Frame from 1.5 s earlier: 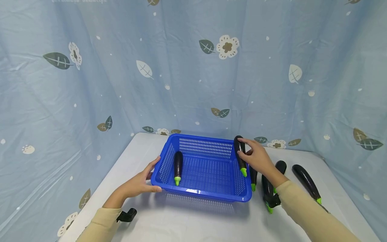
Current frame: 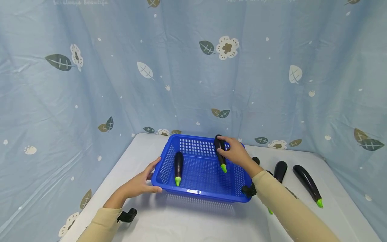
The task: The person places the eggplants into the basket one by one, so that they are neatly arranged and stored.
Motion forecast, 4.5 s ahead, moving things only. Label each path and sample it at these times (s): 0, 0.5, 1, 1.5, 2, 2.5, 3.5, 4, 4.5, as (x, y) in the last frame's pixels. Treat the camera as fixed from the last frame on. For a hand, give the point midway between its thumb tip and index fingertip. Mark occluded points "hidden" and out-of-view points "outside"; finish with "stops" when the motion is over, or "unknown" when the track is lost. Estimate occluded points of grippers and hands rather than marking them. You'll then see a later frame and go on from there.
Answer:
dark purple eggplant with green stem: (221, 153) (213, 154) (205, 158) (199, 160) (194, 164) (192, 168) stops
right hand: (217, 145) (208, 146) (199, 150) (194, 153) (189, 157) (186, 162) (190, 162) (195, 159) (201, 157)

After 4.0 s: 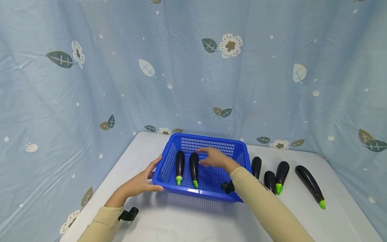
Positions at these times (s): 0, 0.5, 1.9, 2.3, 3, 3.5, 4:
right hand: (196, 159) (202, 156) (221, 149) (224, 148) (234, 147) (244, 148) (254, 151)

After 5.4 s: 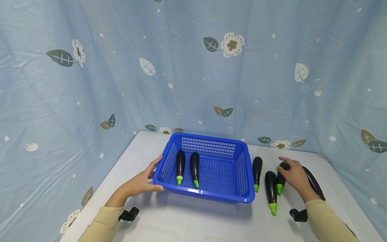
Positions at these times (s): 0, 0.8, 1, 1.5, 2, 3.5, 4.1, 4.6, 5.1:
dark purple eggplant with green stem: (282, 177) (282, 178) (282, 178) (282, 177) (283, 175) (274, 169) (269, 169) (265, 166) (262, 162)
right hand: (281, 164) (284, 170) (284, 170) (283, 170) (284, 167) (274, 161) (268, 160) (264, 157) (261, 153)

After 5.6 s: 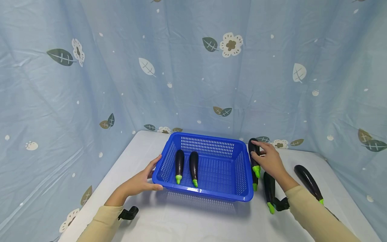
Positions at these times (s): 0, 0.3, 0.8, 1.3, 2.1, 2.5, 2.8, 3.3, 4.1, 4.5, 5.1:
dark purple eggplant with green stem: (255, 157) (251, 154) (244, 151) (238, 148) (225, 149) (220, 152) (216, 155) (212, 161) (203, 166) stops
right hand: (253, 148) (249, 146) (242, 143) (236, 140) (222, 141) (217, 144) (212, 147) (207, 153) (199, 158) stops

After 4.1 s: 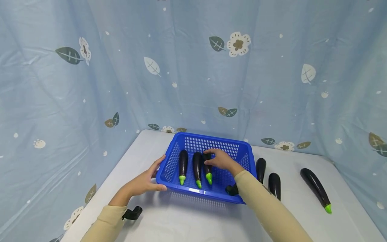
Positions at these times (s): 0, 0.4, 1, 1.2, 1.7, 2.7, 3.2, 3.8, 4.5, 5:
right hand: (203, 159) (203, 161) (205, 161) (206, 160) (209, 158) (219, 155) (227, 152) (239, 151) (252, 152) (261, 156)

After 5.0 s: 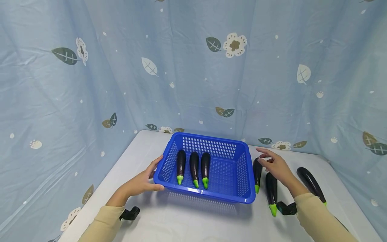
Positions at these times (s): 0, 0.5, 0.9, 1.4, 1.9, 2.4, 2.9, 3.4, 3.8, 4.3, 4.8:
dark purple eggplant with green stem: (272, 192) (272, 192) (272, 192) (272, 192) (271, 192) (271, 192) (271, 190) (270, 185) (268, 180) (265, 175) (260, 170)
right hand: (258, 155) (266, 164) (271, 172) (271, 177) (269, 178) (269, 178) (269, 175) (268, 171) (266, 167) (263, 162) (260, 154)

